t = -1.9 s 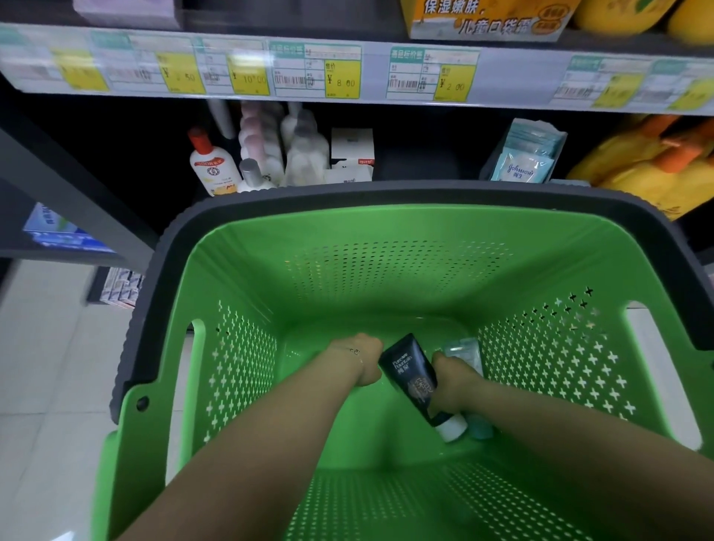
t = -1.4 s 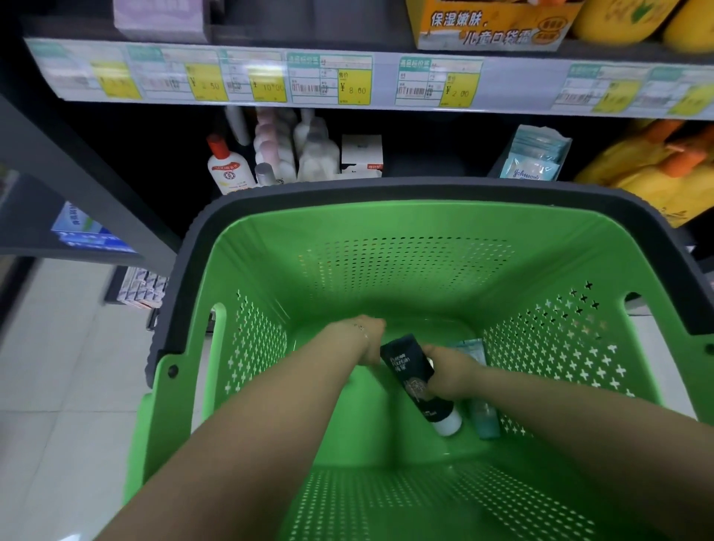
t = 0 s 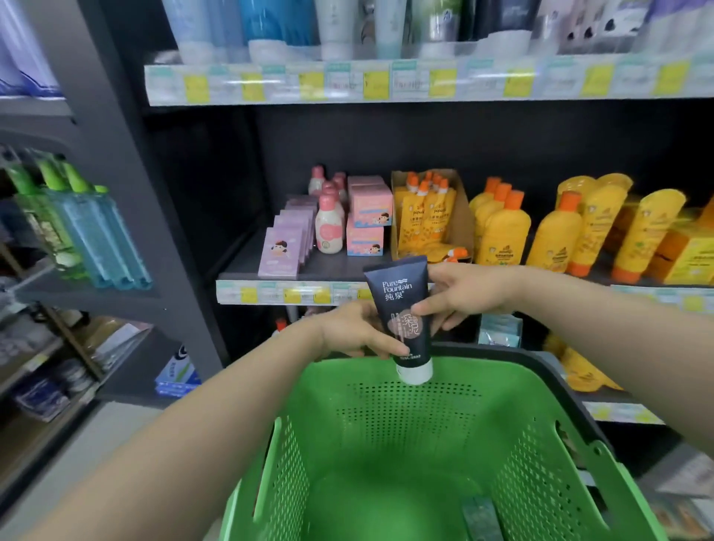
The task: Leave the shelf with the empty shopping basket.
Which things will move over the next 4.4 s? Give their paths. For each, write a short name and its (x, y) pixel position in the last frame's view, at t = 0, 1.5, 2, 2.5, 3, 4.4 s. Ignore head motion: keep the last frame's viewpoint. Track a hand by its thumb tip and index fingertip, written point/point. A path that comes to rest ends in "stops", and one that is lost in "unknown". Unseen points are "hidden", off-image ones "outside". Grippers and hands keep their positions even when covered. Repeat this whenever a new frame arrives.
dark navy cleanser tube with white cap: (403, 318) outside outside outside outside outside
left hand: (411, 355)/(406, 335) outside outside outside (507, 39)/(501, 24) (421, 436)/(421, 408)
right hand: (410, 309)/(400, 298) outside outside outside (531, 24)/(536, 23) (442, 426)/(429, 408)

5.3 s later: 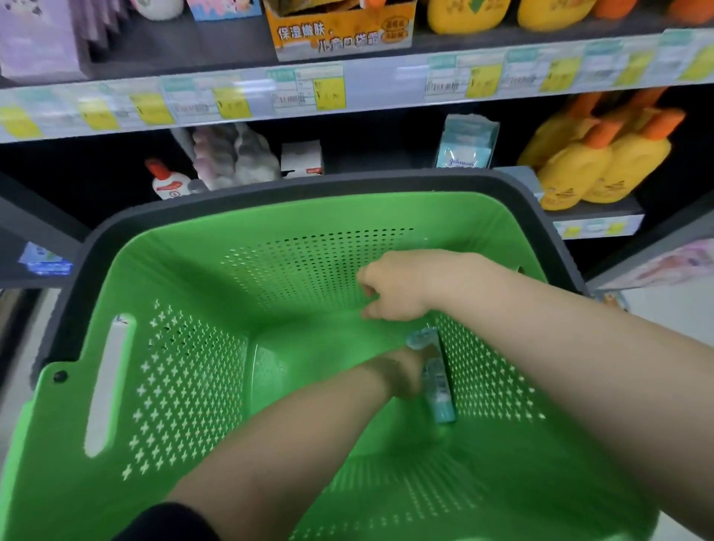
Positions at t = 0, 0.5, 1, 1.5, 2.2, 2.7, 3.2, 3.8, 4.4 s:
pale mint tube with teal cap: hidden hidden (381, 346) (336, 340) (320, 275) (243, 148) hidden hidden hidden
right hand: (360, 308)/(370, 295) (354, 306)/(358, 281) (356, 298)/(360, 277) (354, 292)/(340, 258) (314, 225)/(335, 226) (291, 198)/(287, 149) outside unknown

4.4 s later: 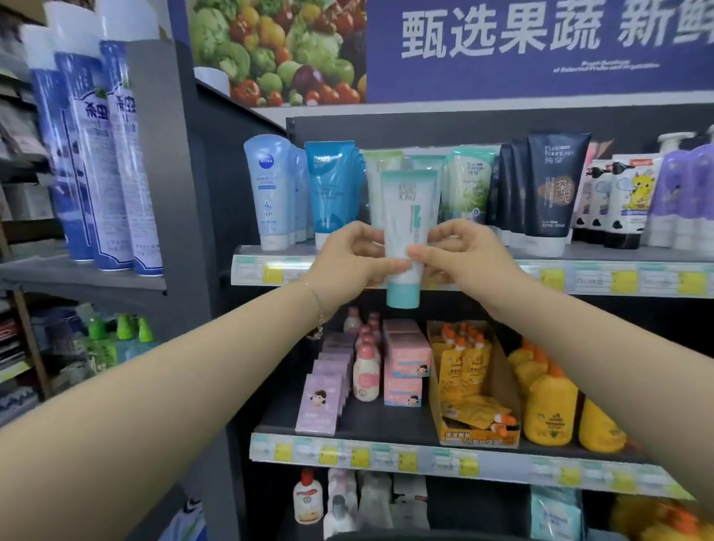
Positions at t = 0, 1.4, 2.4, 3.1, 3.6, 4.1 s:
pale mint tube with teal cap: (407, 235) (435, 196) stops
left hand: (406, 266)/(389, 245) (440, 220)/(422, 208) (425, 219)/(413, 207) (472, 222)/(464, 211) (577, 249)/(508, 214) (578, 245)/(531, 229)
right hand: (407, 250)/(420, 241) (443, 224)/(444, 218) (447, 217)/(442, 218) (567, 227)/(586, 238) (547, 217)/(555, 197) (551, 201)/(529, 215)

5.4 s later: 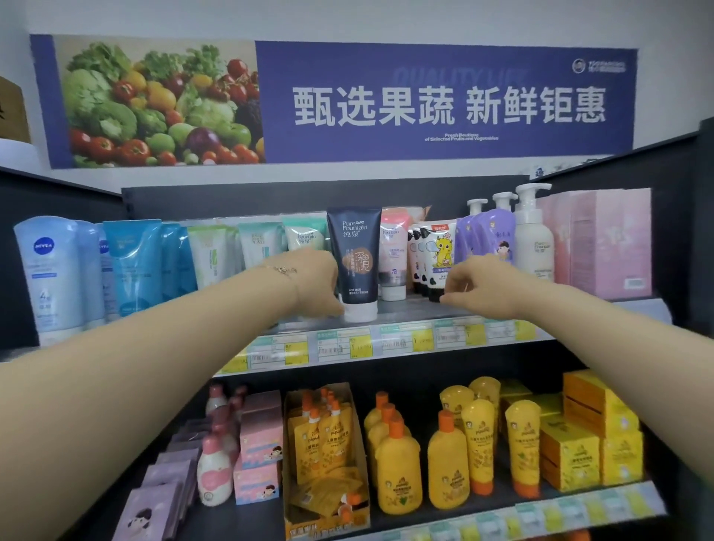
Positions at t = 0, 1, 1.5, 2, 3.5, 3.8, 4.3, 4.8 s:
left hand: (345, 301)/(324, 300) (514, 290)/(486, 279) (515, 306)/(486, 287) (499, 300)/(481, 285) (439, 284)/(440, 286) (438, 292)/(434, 287) (413, 287)/(406, 287) (351, 298)/(326, 287)
right hand: (439, 297)/(449, 301) (499, 283)/(498, 280) (491, 292)/(495, 289) (493, 288)/(509, 288) (449, 290)/(443, 290) (448, 291)/(456, 291) (421, 292)/(427, 289) (363, 290)/(380, 288)

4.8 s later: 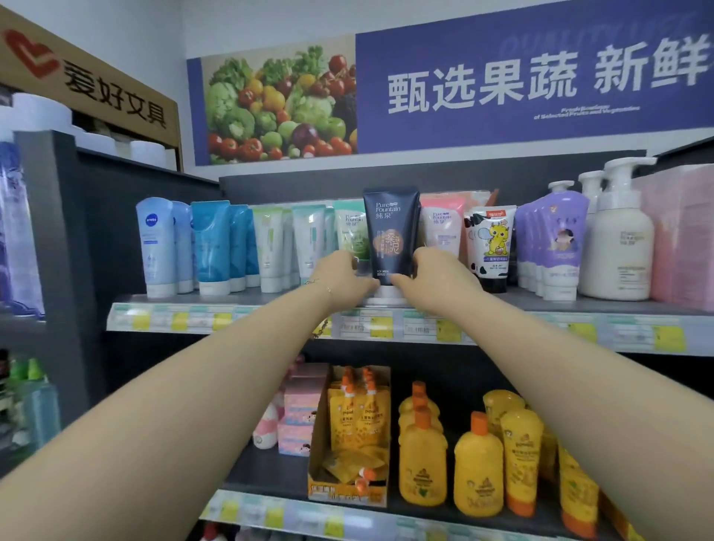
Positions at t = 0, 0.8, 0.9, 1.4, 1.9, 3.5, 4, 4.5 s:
left hand: (378, 279)/(359, 268) (395, 285)/(373, 267) (394, 283)/(371, 264) (304, 279)/(299, 263) (233, 288)/(228, 281) (159, 277)/(163, 263) (167, 283)/(167, 268) (146, 272)/(145, 250)
right hand: (390, 272)/(411, 272) (392, 279)/(407, 267) (393, 279)/(409, 267) (328, 274)/(335, 275) (276, 282)/(286, 282) (158, 270)/(173, 275) (164, 273)/(180, 272) (176, 261)/(183, 268)

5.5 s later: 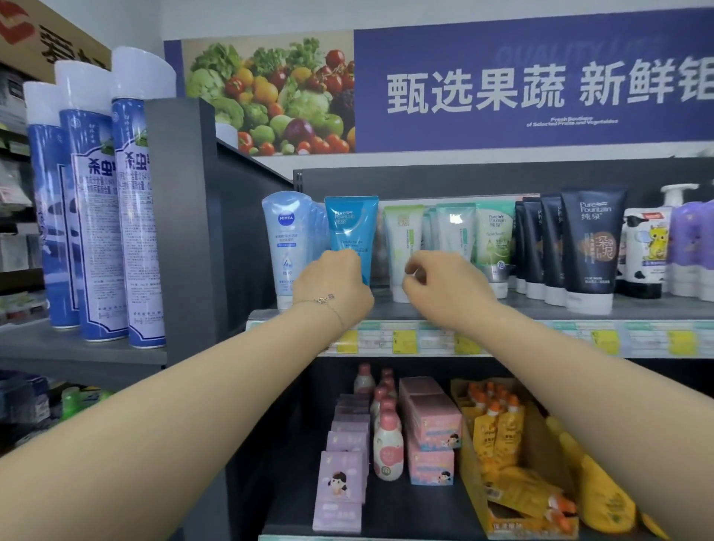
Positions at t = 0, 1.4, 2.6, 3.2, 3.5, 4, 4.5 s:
left hand: (354, 279)/(352, 274) (446, 284)/(440, 269) (458, 264)/(450, 264) (509, 320)/(498, 299) (496, 397)/(486, 382) outside outside
right hand: (406, 272)/(404, 271) (452, 281)/(467, 286) (478, 265)/(482, 268) (503, 295)/(502, 291) (515, 369)/(520, 370) outside outside

